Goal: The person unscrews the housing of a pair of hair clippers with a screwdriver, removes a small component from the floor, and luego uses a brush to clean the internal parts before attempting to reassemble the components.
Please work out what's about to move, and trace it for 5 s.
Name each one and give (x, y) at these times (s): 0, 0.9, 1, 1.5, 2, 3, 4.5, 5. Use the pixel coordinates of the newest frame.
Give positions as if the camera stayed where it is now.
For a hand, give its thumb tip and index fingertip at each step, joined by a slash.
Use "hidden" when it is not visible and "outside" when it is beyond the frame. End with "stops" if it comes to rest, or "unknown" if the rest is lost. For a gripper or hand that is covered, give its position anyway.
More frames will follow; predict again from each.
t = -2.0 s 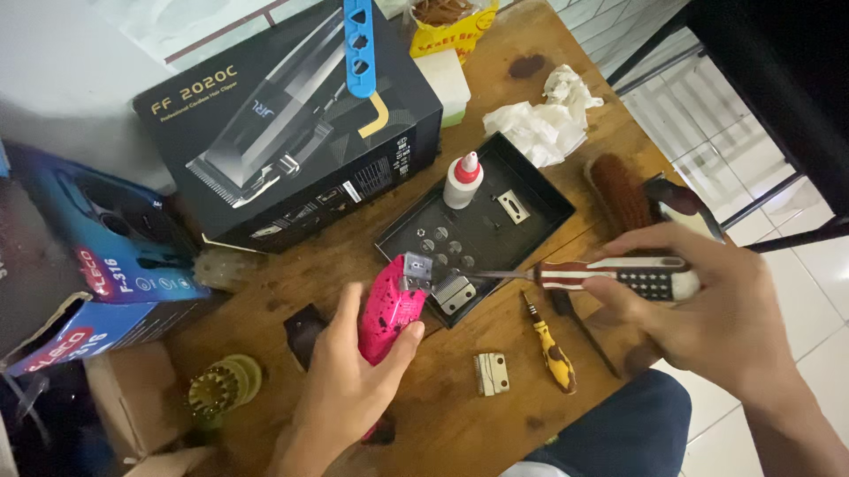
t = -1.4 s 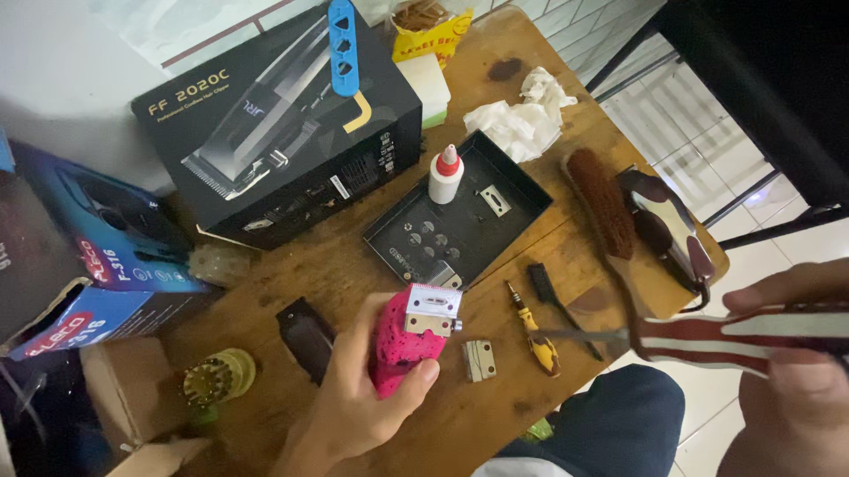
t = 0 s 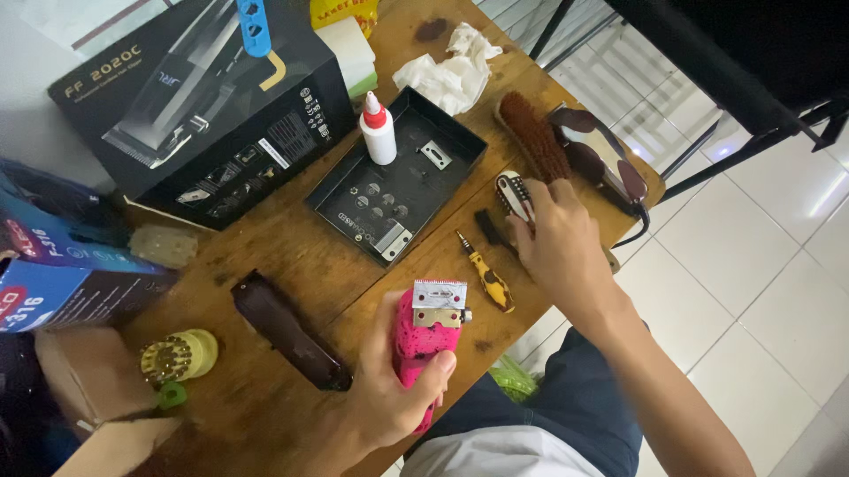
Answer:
pink hair clipper: (427, 347) (335, 308) (334, 306) (332, 306) (358, 293) (362, 293) (345, 293) (349, 296)
stars-and-stripes screwdriver: (519, 207) (509, 184) (509, 183) (515, 193) stops
small yellow screwdriver: (490, 277) (490, 277) (490, 277) (490, 277) (493, 241) (470, 226) (448, 197) (457, 213)
left hand: (449, 357)/(437, 310) (356, 289)/(340, 263) (353, 286)/(339, 260) (351, 286)/(339, 255) (382, 294)/(369, 261) (388, 301)/(379, 268) (369, 297)/(368, 262) (373, 300)/(369, 266)
right hand: (513, 221)/(523, 184) (500, 192)/(516, 168) (503, 196)/(517, 172) (478, 279)/(490, 253) (487, 263)/(495, 228) (407, 237)/(406, 232) (391, 228)/(392, 237) (388, 232)/(392, 237)

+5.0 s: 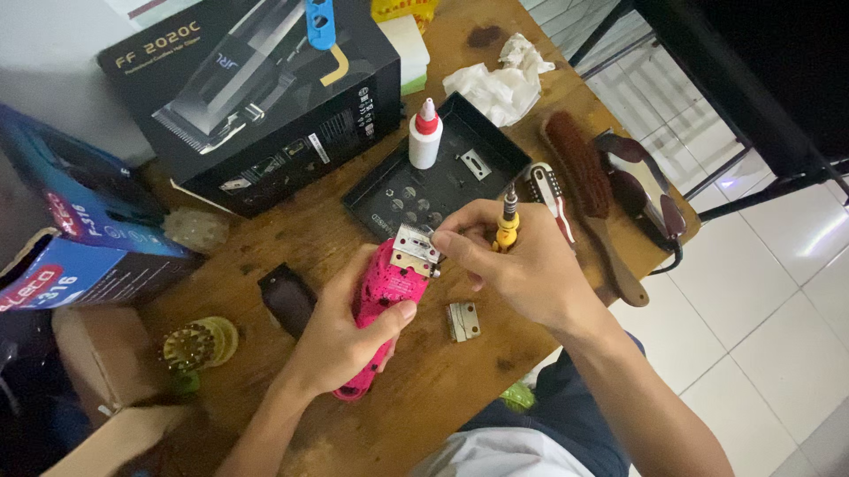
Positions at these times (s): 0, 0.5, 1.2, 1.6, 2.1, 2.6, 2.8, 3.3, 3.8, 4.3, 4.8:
pink hair clipper: (387, 302) (417, 326) (483, 412) (480, 402) (482, 414) (495, 424) (511, 424) (536, 457) (531, 467) (530, 472) outside
small yellow screwdriver: (507, 228) (606, 235) (581, 251) (584, 259) stops
wooden brush with brown bristles: (590, 199) (590, 199) (590, 199) (590, 199) (603, 202) (844, 312) outside (644, 442) (670, 445) (671, 455) outside
left hand: (412, 309)/(409, 273) (445, 327)/(438, 297) (504, 413)/(496, 358) (493, 402)/(488, 364) (493, 409)/(493, 372) (479, 409)/(493, 363) (499, 422)/(509, 376) (535, 456)/(543, 415) (533, 466)/(541, 428) (533, 470)/(535, 429) (530, 471)/(534, 431)
right hand: (439, 242)/(439, 247) (607, 257)/(597, 236) (587, 257)/(598, 250) (706, 236)/(714, 229) (628, 273)/(646, 256) (764, 358)/(735, 340) (759, 404)/(753, 387) (663, 466)/(681, 441) outside/(677, 448) outside/(696, 452) outside/(654, 451)

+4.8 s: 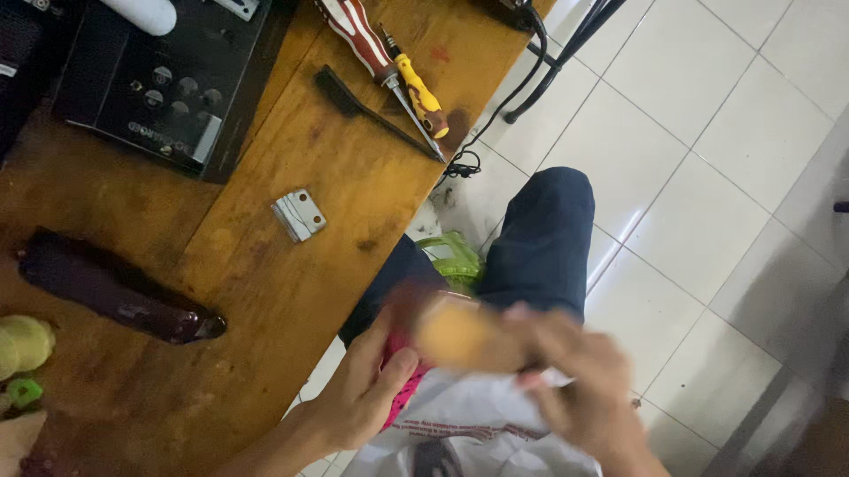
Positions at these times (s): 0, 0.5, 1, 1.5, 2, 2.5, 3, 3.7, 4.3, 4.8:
pink hair clipper: (403, 371) (409, 370) (410, 329) (413, 322) (402, 308) (397, 278) (402, 299) (415, 314) (423, 327) (402, 322)
wooden brush with brown bristles: (478, 339) (455, 344) (443, 361) (426, 406) (435, 359) (442, 335) (463, 317) (496, 306) (497, 291) (474, 303)
left hand: (410, 354)/(425, 310) (408, 346)/(422, 297) (373, 324)/(421, 292) (320, 314)/(405, 273) (360, 315)/(397, 261) (404, 346)/(410, 277) (402, 356)/(402, 268) (434, 349)/(404, 290) (436, 353)/(417, 288) (418, 345)/(381, 289)
right hand: (535, 338)/(542, 286) (506, 364)/(515, 313) (501, 361)/(499, 318) (463, 421)/(447, 385) (472, 388)/(463, 341) (465, 379)/(479, 323) (487, 364)/(498, 313) (511, 352)/(529, 304) (523, 342)/(536, 290) (507, 358)/(522, 309)

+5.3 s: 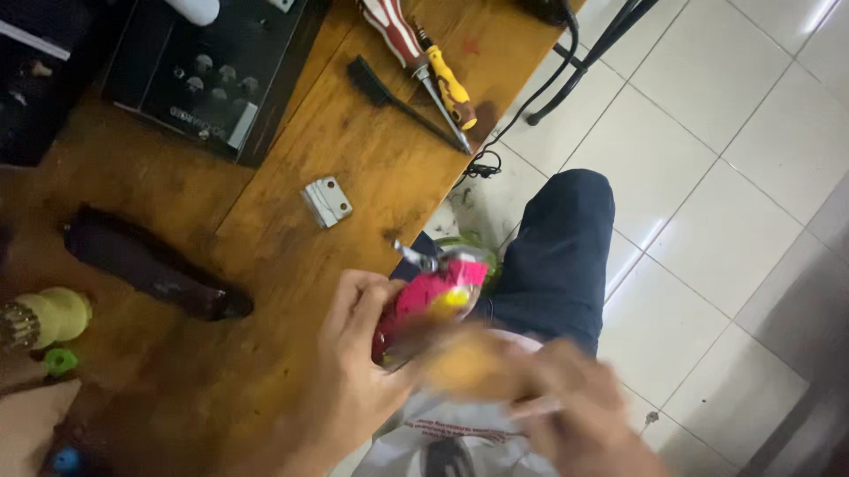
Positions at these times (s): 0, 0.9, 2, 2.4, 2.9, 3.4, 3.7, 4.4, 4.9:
pink hair clipper: (427, 305) (442, 331) (389, 325) (373, 298) (345, 348) (503, 443) (559, 451) (627, 442) (588, 407)
wooden brush with brown bristles: (478, 367) (513, 316) (506, 280) (653, 231) (674, 244) (660, 280) (653, 315) (684, 377) (688, 368)
left hand: (431, 338)/(405, 288) (439, 358)/(435, 301) (432, 361)/(411, 308) (406, 343)/(386, 279) (367, 412)/(390, 317) outside/(527, 427) outside/(587, 455) (601, 417)/(645, 468) (580, 377)/(603, 404)
right hand: (522, 381)/(539, 356) (556, 337)/(568, 284) (524, 313)/(534, 267) (665, 255)/(633, 241) (694, 270)/(652, 257) (699, 319)/(643, 300) (655, 414)/(609, 338) (638, 432)/(618, 381) (631, 412)/(627, 370)

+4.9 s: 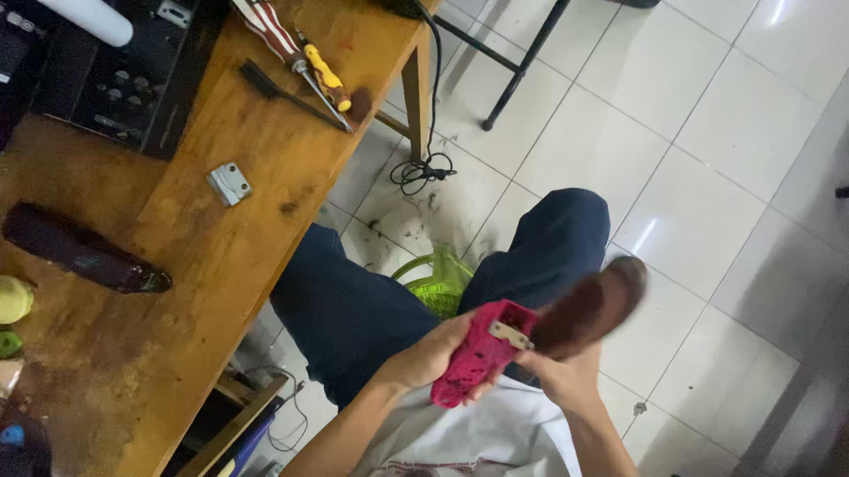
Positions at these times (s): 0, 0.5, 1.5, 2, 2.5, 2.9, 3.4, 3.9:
pink hair clipper: (482, 352) (365, 337) (251, 384) (227, 394) (401, 348) (495, 311) (574, 212) (615, 146)
wooden brush with brown bristles: (586, 314) (450, 223) (234, 142) (253, 154) (253, 154) (253, 154) (253, 154) hidden
left hand: (467, 321)/(503, 353) (331, 294)/(392, 354) (198, 367)/(272, 338) (167, 392)/(252, 340) (369, 332)/(411, 312) (467, 298)/(507, 286) (471, 228)/(474, 233) (412, 207)/(399, 210)
right hand: (519, 355)/(530, 321) (429, 288)/(433, 238) (288, 214)/(214, 161) (356, 201)/(326, 182) (438, 339)/(427, 314) (504, 335)/(496, 307) (570, 228)/(565, 215) (609, 159)/(613, 151)

